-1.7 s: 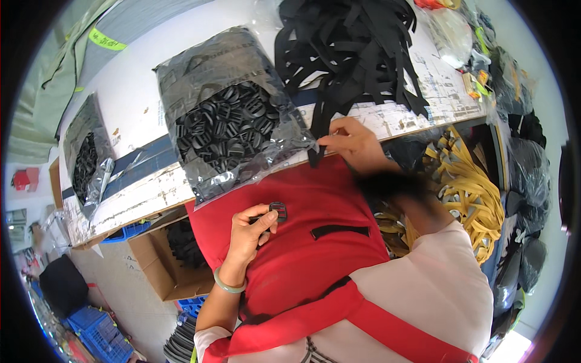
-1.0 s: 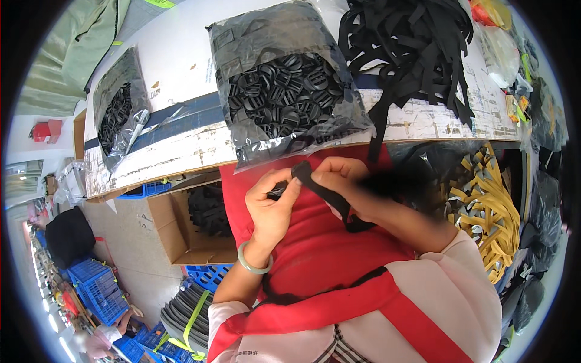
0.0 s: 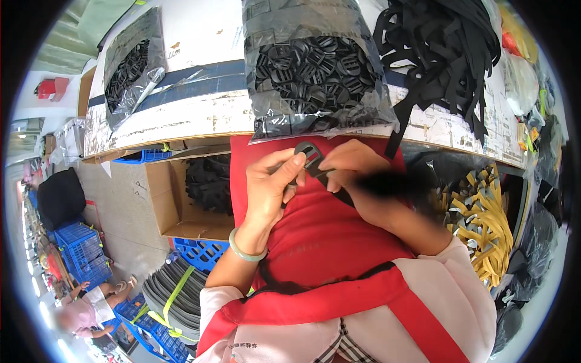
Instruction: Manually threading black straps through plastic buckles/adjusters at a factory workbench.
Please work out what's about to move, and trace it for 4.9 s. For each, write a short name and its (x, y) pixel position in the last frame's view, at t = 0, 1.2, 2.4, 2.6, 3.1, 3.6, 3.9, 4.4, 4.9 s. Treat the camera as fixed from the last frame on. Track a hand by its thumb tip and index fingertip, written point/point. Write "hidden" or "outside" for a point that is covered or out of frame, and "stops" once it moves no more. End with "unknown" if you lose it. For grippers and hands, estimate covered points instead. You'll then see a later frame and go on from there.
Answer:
black webbing strap: (332, 184) (230, 205) hidden hidden hidden hidden hidden hidden hidden
black webbing strap: hidden hidden (375, 155) (334, 193) (322, 193) (321, 190) (283, 202) (301, 187) (272, 198)
black plastic buckle: hidden hidden (311, 185) (305, 176) (295, 171) (295, 170) (297, 173) (296, 174) (268, 214)
left hand: (301, 156)/(305, 153) (188, 227)/(173, 212) (306, 184)/(309, 194) (303, 187)/(308, 186) (294, 182)/(293, 172) (297, 185)/(297, 179) (289, 171)/(297, 172) (293, 180)/(294, 171) (254, 210)/(257, 204)
right hand: (330, 174)/(323, 169) (266, 186)/(268, 187) (387, 157)/(382, 149) (329, 196)/(328, 192) (311, 177)/(310, 188) (308, 169)/(302, 175) (305, 181)/(304, 180) (302, 184)/(312, 191) (282, 179)/(285, 188)

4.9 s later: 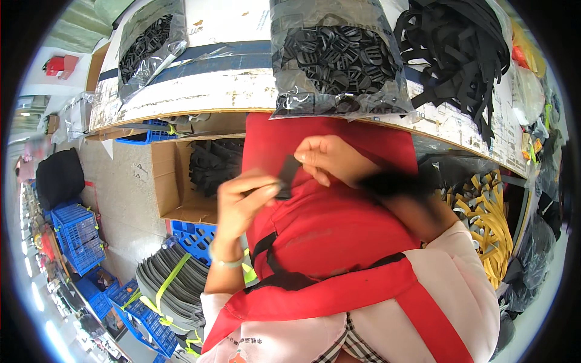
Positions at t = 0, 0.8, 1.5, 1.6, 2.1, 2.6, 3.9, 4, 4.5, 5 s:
black webbing strap: hidden hidden (426, 98) (424, 110) (357, 168) (350, 164) (325, 161) (325, 162) (301, 178) hidden
black plastic buckle: hidden (315, 167) (310, 166) (314, 148) (330, 129) (329, 137) (323, 145) (322, 147) (298, 173) hidden
left hand: (269, 186)/(272, 181) (288, 163)/(294, 159) (302, 156)/(314, 166) (306, 139)/(316, 150) (330, 139)/(333, 133) (325, 146)/(327, 136) (316, 151)/(315, 143) (317, 153)/(316, 144) (287, 178)/(290, 171) (226, 172)/(236, 169)
right hand: (300, 157)/(301, 167) (323, 156)/(321, 175) (404, 126)/(406, 112) (400, 138)/(400, 127) (350, 146)/(347, 154) (341, 136)/(336, 142) (330, 156)/(335, 142) (331, 154)/(334, 140) (311, 155)/(309, 162) (269, 199)/(263, 189)

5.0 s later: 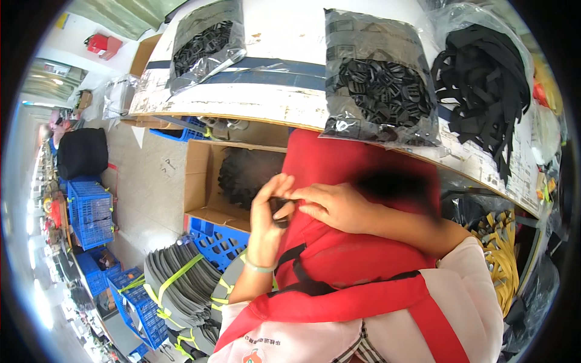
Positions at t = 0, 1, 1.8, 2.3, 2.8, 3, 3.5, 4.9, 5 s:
black webbing strap: hidden hidden (450, 155) (374, 194) (378, 192) (374, 190) (369, 192) (359, 186) (361, 186)
black plastic buckle: hidden (336, 167) (352, 172) (354, 167) (359, 167) (354, 164) (351, 165) stops
left hand: (268, 179)/(278, 177) (332, 162)/(342, 169) (351, 179)/(354, 176) (352, 175)/(352, 167) (355, 175)/(357, 167) (352, 174)/(354, 166) (349, 176)/(350, 169) (346, 176)/(343, 175) (347, 176)/(344, 173)
right hand: (307, 209)/(303, 199) (397, 178)/(397, 169) (400, 175)/(403, 157) (369, 174)/(367, 179) (374, 164)/(371, 169) (369, 165)/(365, 170) (366, 170)/(360, 174) (353, 159)/(352, 155) (354, 160)/(353, 157)

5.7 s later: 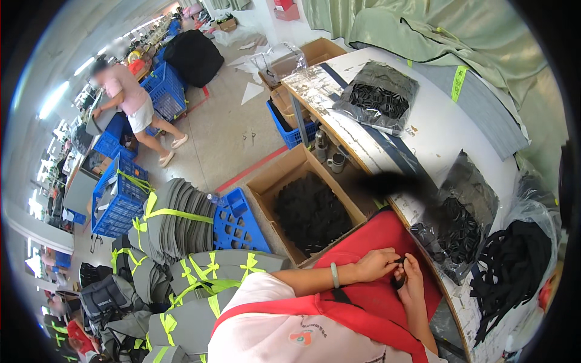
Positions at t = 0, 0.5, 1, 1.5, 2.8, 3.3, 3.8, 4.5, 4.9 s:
black webbing strap: (397, 279) (394, 276) (399, 279) (393, 275) (389, 255) (386, 257) (377, 260) hidden hidden
black plastic buckle: (400, 260) (398, 261) (399, 263) (394, 265) (392, 246) (390, 245) (384, 254) hidden hidden
black plastic buckle: hidden hidden hidden hidden hidden hidden hidden (372, 257) (404, 252)
left hand: (395, 264)/(396, 261) (392, 264)/(395, 260) (393, 267)/(397, 263) (395, 255)/(394, 264) (390, 249)/(394, 244) (387, 247)/(390, 243) (381, 252)/(385, 249) (384, 235)/(390, 236) (402, 251)/(411, 242)
right hand: (408, 260)/(406, 255) (401, 262)/(403, 255) (404, 262)/(402, 258) (396, 267)/(400, 260) (398, 251)/(401, 243) (391, 256)/(396, 245) (392, 253)/(386, 258) (375, 258)/(375, 257) (414, 251)/(403, 256)

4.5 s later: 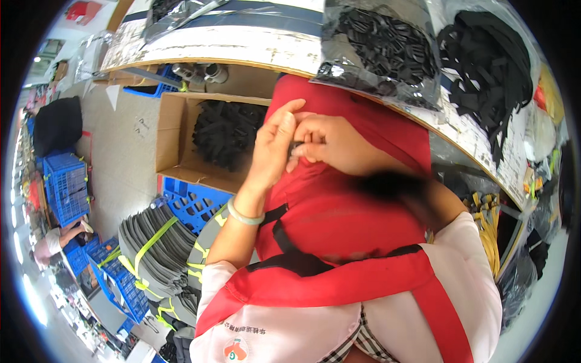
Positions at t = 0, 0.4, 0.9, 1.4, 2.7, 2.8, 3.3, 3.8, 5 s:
black webbing strap: hidden hidden (446, 69) (429, 94) (347, 128) (304, 95) (318, 92) hidden hidden
black plastic buckle: (295, 148) (331, 114) (355, 111) (349, 103) (338, 107) (338, 107) (339, 112) hidden hidden
black plastic buckle: hidden hidden (337, 133) hidden (314, 139) (300, 141) (237, 154) (191, 165) (327, 117)
left hand: (287, 113)/(301, 106) (327, 115)/(332, 95) (353, 112)/(356, 112) (346, 102)/(350, 102) (331, 110)/(338, 113) (332, 105)/(337, 106) (335, 113)/(336, 104) (193, 141)/(195, 133) (332, 125)/(333, 113)
right hand: (300, 148)/(301, 145) (343, 105)/(333, 121) (450, 78)/(451, 68) (436, 99)/(435, 89) (352, 114)/(349, 109) (360, 118)/(358, 112) (351, 108)/(349, 103) (409, 92)/(406, 87) (340, 120)/(340, 132)

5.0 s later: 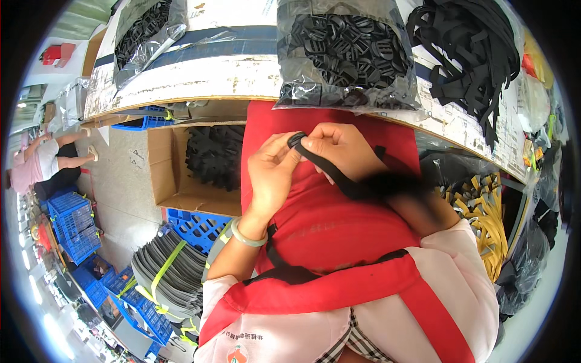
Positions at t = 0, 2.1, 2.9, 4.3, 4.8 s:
black webbing strap: (331, 171) (317, 162) (228, 156) hidden hidden
black plastic buckle: (296, 140) (309, 143) (210, 153) hidden hidden
handful of black plastic buckles: hidden hidden hidden (341, 57) (334, 127)
left hand: (302, 147)/(301, 134) (302, 149)/(305, 140) (212, 166)/(205, 144) (339, 29)/(344, 28) (320, 95)/(342, 106)
right hand: (307, 143)/(311, 154) (324, 164)/(333, 168) (303, 162)/(302, 166) (343, 85)/(345, 76) (364, 117)/(355, 120)

